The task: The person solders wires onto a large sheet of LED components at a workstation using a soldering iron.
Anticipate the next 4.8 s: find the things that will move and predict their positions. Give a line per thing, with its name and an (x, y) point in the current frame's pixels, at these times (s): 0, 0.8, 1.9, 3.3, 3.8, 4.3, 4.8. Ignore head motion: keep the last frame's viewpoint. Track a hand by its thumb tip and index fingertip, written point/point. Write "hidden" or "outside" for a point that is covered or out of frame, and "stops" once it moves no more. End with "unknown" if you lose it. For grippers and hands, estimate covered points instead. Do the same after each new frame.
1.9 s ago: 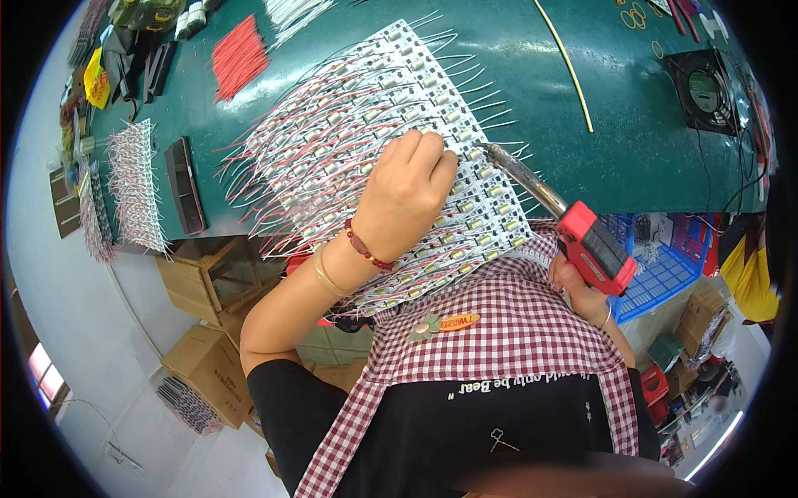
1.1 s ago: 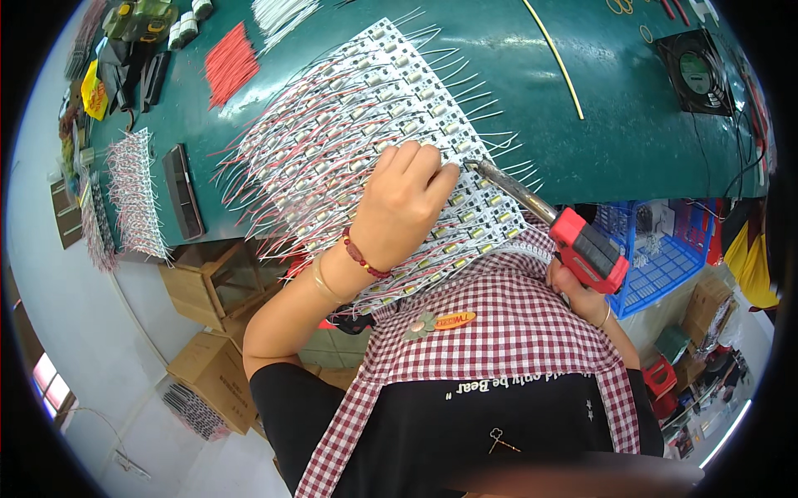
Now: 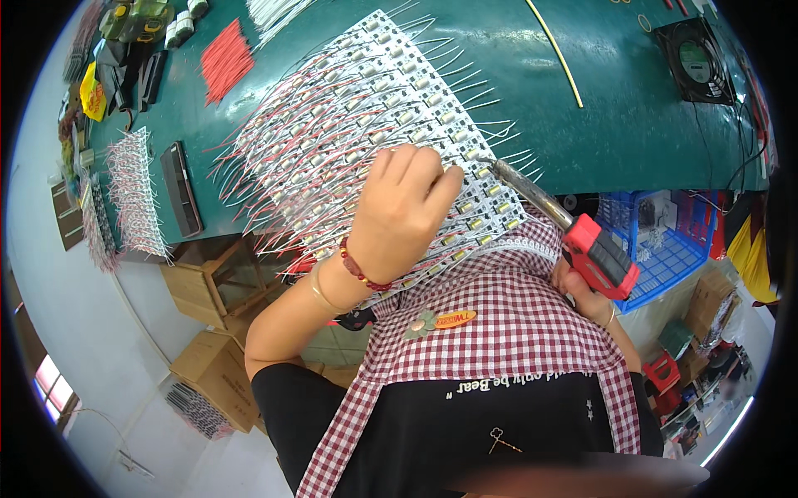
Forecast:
red soldering gun: (590, 248) (578, 256) (579, 256) (579, 269) (583, 277) (577, 276) (576, 274)
left hand: (434, 190)/(451, 174) (446, 192)/(462, 178) (448, 198)/(450, 189) (456, 203)/(468, 196) (464, 206)/(467, 207) (469, 203)/(468, 207) (471, 203)/(467, 208)
right hand: (558, 277)/(554, 265) (548, 290)/(550, 277) (549, 289)/(552, 276) (549, 299)/(552, 287) (551, 302)/(557, 292) (548, 300)/(555, 290) (547, 299)/(553, 286)

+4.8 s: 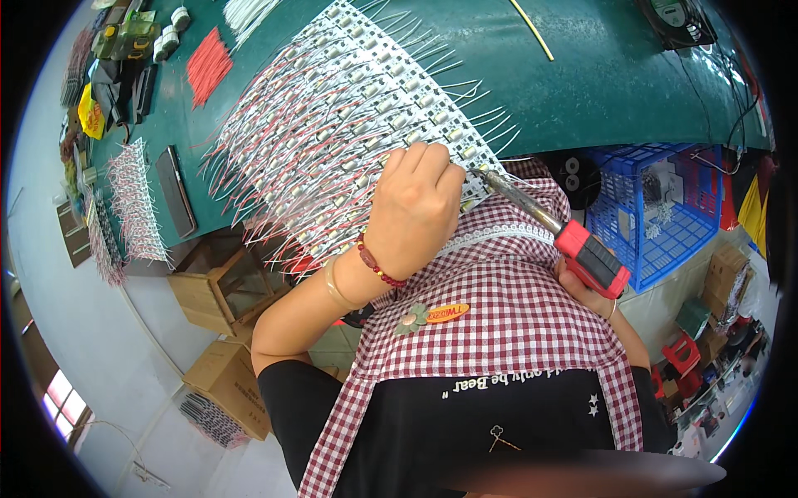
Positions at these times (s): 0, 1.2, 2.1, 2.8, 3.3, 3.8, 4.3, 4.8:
red soldering gun: (582, 251) (591, 244) (732, 198) (755, 132) (762, 190) (763, 204) (754, 190) (747, 186)
left hand: (458, 179)/(453, 184) (450, 174)/(449, 174) (442, 179)/(443, 184) (411, 235)/(429, 200) (414, 209)/(412, 168) outside outside outside
right hand: (553, 282)/(559, 267) (558, 275)/(561, 266) (717, 206)/(710, 167) (742, 120)/(734, 104) (753, 176)/(749, 152) (752, 194)/(745, 161) (742, 184)/(732, 149) (731, 183)/(721, 147)

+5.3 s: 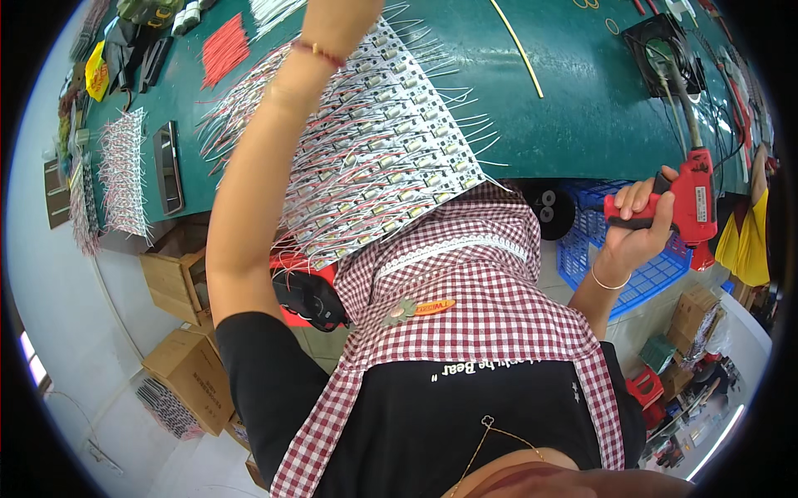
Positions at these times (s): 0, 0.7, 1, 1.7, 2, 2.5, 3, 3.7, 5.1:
red soldering gun: (692, 197) (559, 256) (555, 262) (555, 267) (550, 268) (554, 272) (556, 270) (566, 259) (661, 85)
left hand: outside (429, 189)/(442, 184) (427, 190)/(441, 184) (427, 194)/(442, 185) stops
right hand: (670, 198)/(661, 166) (531, 283)/(531, 278) (523, 287)/(526, 280) (525, 290)/(530, 282) (523, 292)/(528, 281) (528, 287)/(533, 274) (523, 295)/(528, 286) (535, 289)/(534, 253) (647, 103)/(614, 76)

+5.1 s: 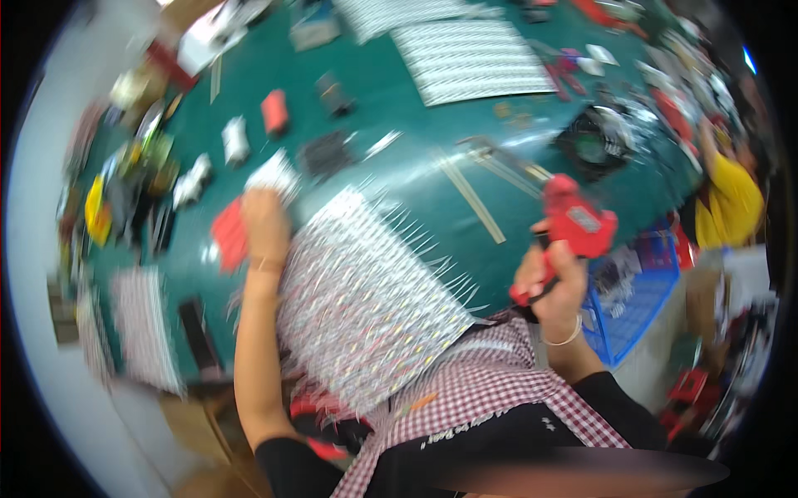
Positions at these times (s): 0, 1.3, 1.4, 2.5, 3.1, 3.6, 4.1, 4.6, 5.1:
red soldering gun: (574, 218) (471, 225) (471, 226) (467, 256) (452, 266) (464, 262) (467, 249) (459, 249) (463, 201)
small bunch of white wires: (264, 187) hidden hidden (438, 303) (436, 302) (436, 300) (441, 302) (436, 290) (328, 213)
left hand: (276, 203)/(278, 199) (453, 292)/(455, 287) (455, 294)/(456, 289) (437, 314)/(433, 309) (434, 311)/(429, 306) (425, 310)/(424, 302) (430, 309)/(433, 300) (427, 300)/(429, 295) (314, 230)/(319, 221)
right hand: (563, 241)/(539, 225) (463, 265)/(458, 232) (460, 269)/(455, 235) (448, 300)/(447, 282) (439, 307)/(445, 286) (441, 306)/(444, 289) (450, 294)/(442, 261) (439, 295)/(443, 282) (456, 229)/(448, 217)

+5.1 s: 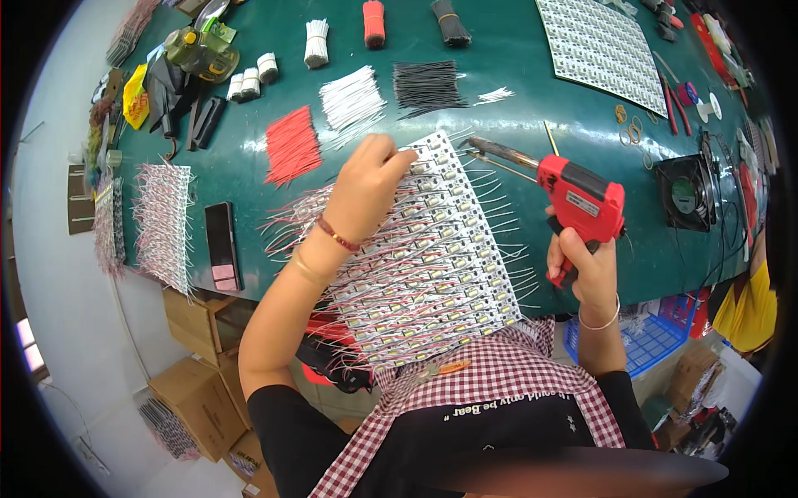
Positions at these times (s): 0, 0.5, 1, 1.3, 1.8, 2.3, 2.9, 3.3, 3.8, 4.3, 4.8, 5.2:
red soldering gun: (577, 199) (536, 190) (540, 196) (541, 195) (532, 198) (538, 199) (563, 192) (532, 200) (554, 200) (554, 218) (544, 223) (541, 225)
small bunch of white wires: (420, 152) (425, 145) (424, 146) (425, 147) (425, 148) (426, 149) (426, 150) (426, 151) (425, 150) (432, 164) stops
left hand: (399, 166)/(408, 158) (403, 163)/(419, 149) (405, 165)/(420, 150) (406, 166)/(420, 151) (406, 168)/(419, 152) (407, 168)/(420, 153) (408, 170)/(420, 154) (407, 171)/(421, 155) (410, 172)/(420, 157) (412, 184)/(425, 167) stops
right hand: (563, 228)/(552, 206) (520, 218)/(518, 205) (515, 228)/(520, 212) (516, 227)/(521, 208) (513, 228)/(515, 215) (513, 231)/(518, 216) (536, 223)/(532, 204) (511, 233)/(513, 224) (529, 233)/(530, 215) (534, 248)/(532, 225) (525, 252)/(524, 235) (518, 258)/(523, 240)

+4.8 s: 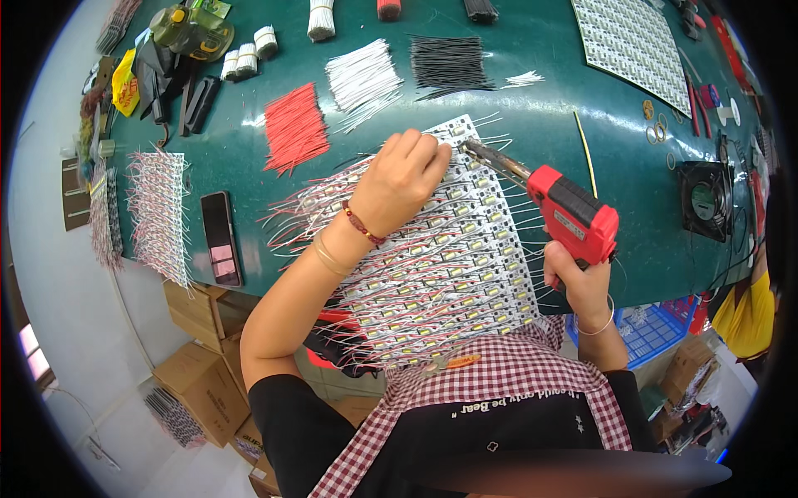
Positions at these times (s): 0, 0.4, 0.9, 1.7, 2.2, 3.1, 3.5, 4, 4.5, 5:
red soldering gun: (570, 213) (566, 214) (574, 216) (570, 217) (567, 220) (575, 221) (591, 219) (597, 231) (581, 240) (584, 241)
small bunch of white wires: (453, 146) (451, 148) (452, 147) (455, 152) (454, 152) (455, 152) (437, 146) (457, 158) (465, 170) (465, 167)
left hand: (430, 167)/(446, 148) (433, 166)/(447, 150) (429, 169)/(445, 150) (431, 171)/(448, 155) (432, 176)/(444, 157) (434, 172)/(451, 156) (420, 166)/(434, 151) (438, 175)/(452, 161) (442, 191)/(456, 174) (443, 191)/(454, 173)
right hand: (549, 243)/(548, 224) (542, 248)/(546, 229) (546, 251)/(552, 225) (544, 252)/(548, 227) (539, 255)/(544, 231) (553, 249)/(551, 227) (560, 251)/(565, 236) (571, 258)/(568, 235) (558, 267)/(556, 248) (554, 271)/(554, 250)

